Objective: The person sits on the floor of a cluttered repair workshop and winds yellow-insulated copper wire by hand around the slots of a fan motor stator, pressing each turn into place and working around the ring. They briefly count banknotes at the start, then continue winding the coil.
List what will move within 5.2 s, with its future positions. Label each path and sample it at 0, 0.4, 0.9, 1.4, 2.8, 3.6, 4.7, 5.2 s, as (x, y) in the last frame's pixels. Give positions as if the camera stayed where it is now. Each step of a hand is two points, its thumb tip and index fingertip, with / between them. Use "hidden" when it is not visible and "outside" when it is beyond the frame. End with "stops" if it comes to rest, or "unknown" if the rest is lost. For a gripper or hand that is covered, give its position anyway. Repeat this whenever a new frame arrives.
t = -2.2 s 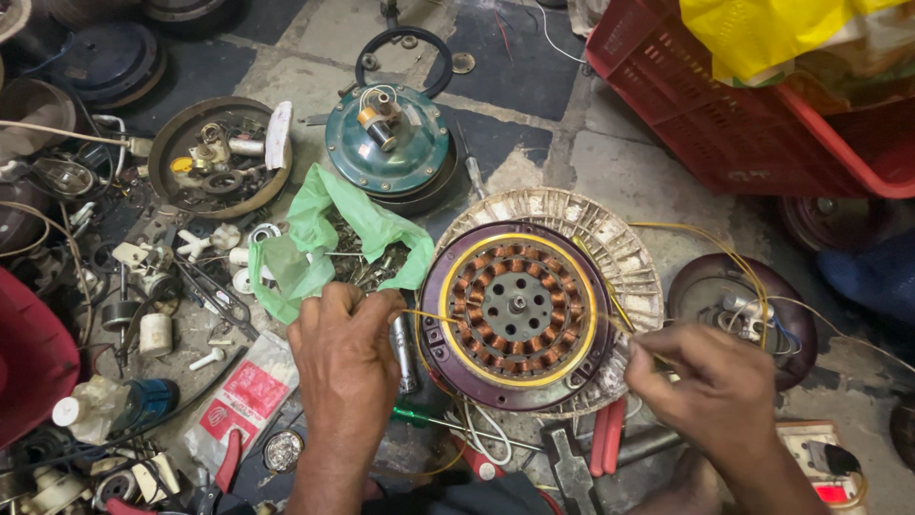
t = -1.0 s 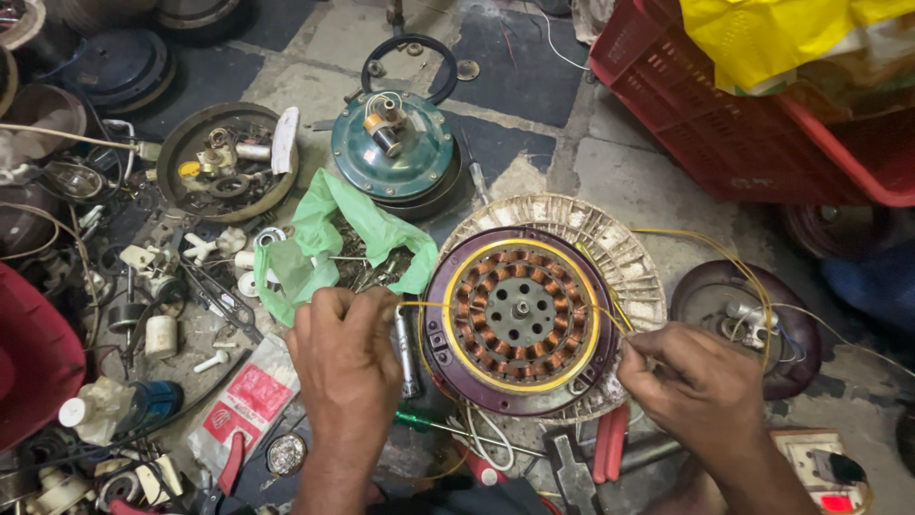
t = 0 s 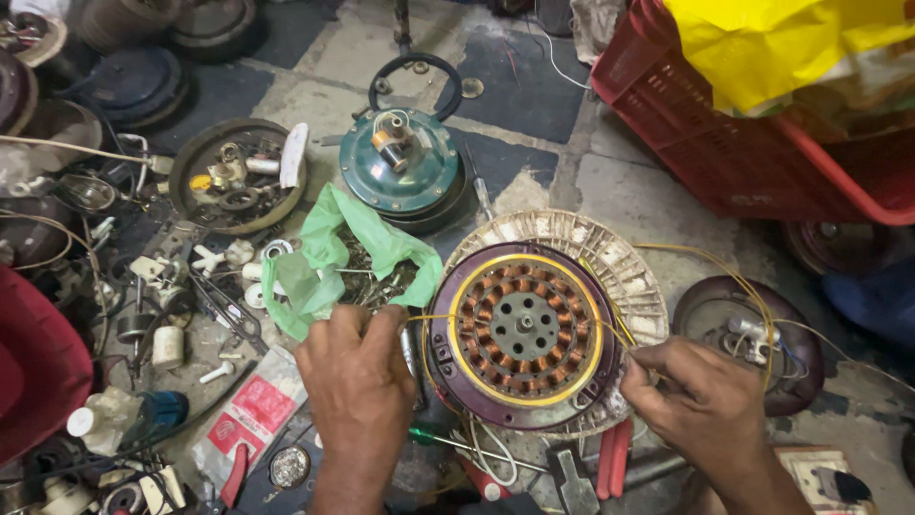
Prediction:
yellow insulated wire leads: (425, 318) (438, 302) (440, 305) stops
left hand: (393, 339)/(401, 311) (421, 318)/(415, 302) (424, 326)/(419, 306) (414, 335)/(418, 307) stops
right hand: (628, 367)/(637, 356) (627, 366)/(638, 356) (627, 366)/(639, 357) (617, 327)/(626, 318) (629, 351)/(638, 347) (632, 358)/(642, 356) stops

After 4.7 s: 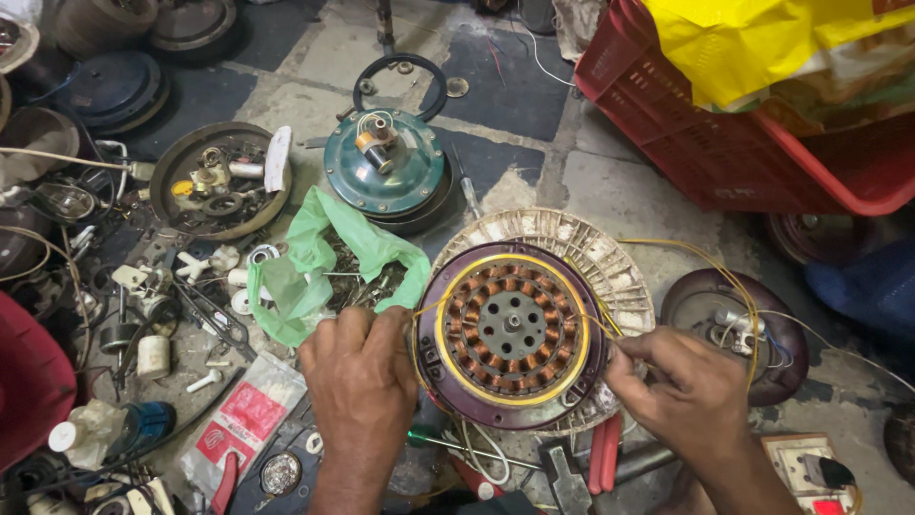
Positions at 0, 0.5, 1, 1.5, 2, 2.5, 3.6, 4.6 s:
right hand: (617, 352)/(626, 343) (619, 354)/(627, 346) (619, 355)/(627, 346) (617, 354)/(628, 345) (618, 354)/(630, 347) (617, 354)/(627, 345) (620, 355)/(628, 346) (625, 364)/(634, 363)

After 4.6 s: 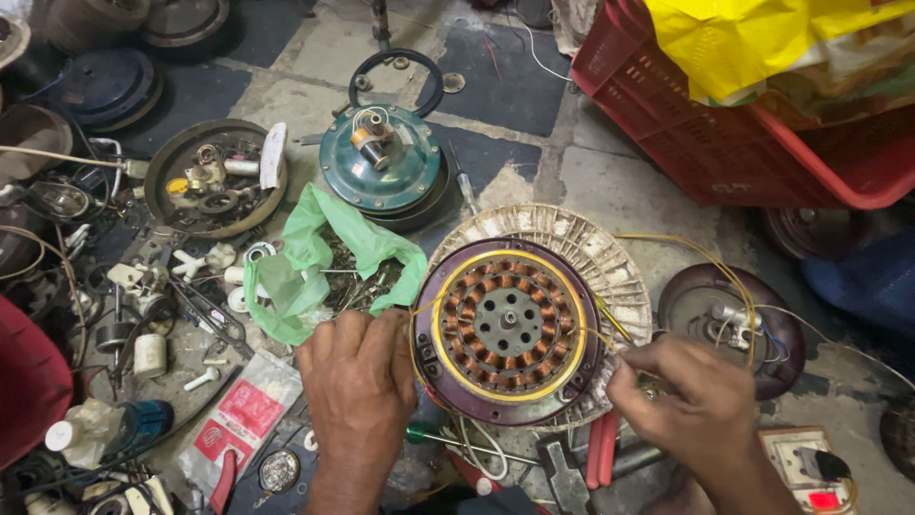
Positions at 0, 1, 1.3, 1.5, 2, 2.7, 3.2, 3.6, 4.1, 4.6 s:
yellow insulated wire leads: (422, 309) (412, 342) (415, 345) (415, 346) (416, 345) (516, 498) outside (340, 503) (397, 512) (389, 509)
left hand: (407, 330)/(400, 311) (394, 352)/(389, 342) (394, 355)/(389, 348) (394, 355)/(388, 349) (396, 354)/(389, 347) (497, 487)/(518, 465) (466, 489)/(485, 472) (253, 412)/(273, 403) (324, 397)/(347, 395) (330, 393)/(350, 389)
right hand: (621, 359)/(630, 357) (620, 365)/(632, 366) (619, 365)/(630, 365) (620, 367)/(631, 366) (618, 364)/(628, 360) (545, 508)/(557, 498) outside outside (595, 491)/(590, 469) (658, 414)/(665, 379)

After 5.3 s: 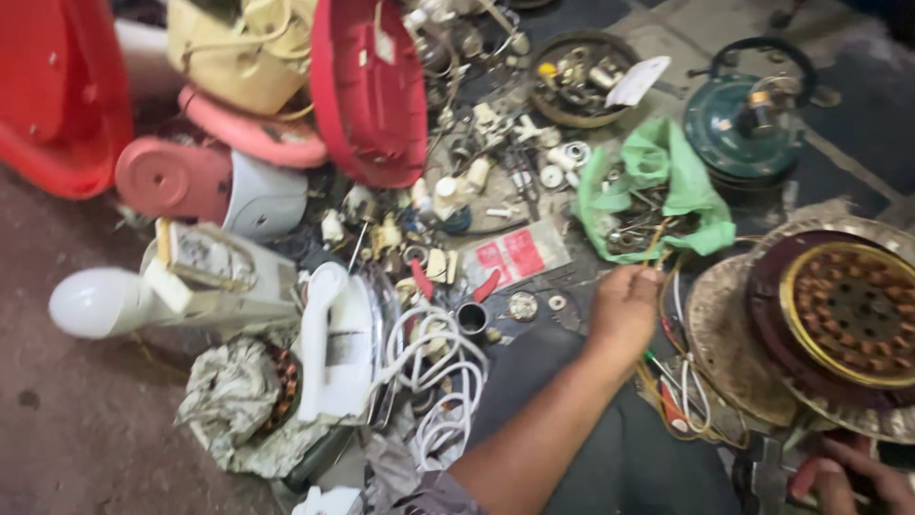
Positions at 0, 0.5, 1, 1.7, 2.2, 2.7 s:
yellow insulated wire leads: (655, 250) (659, 254) (657, 265) (616, 387) (658, 419) (653, 420)
left hand: (651, 268)/(664, 274) (660, 275)/(679, 279) (648, 280)/(666, 284) (581, 263)/(602, 268) (615, 243)/(648, 233) (617, 240)/(643, 220)
right hand: (816, 443)/(823, 434) (753, 378)/(760, 356) unknown

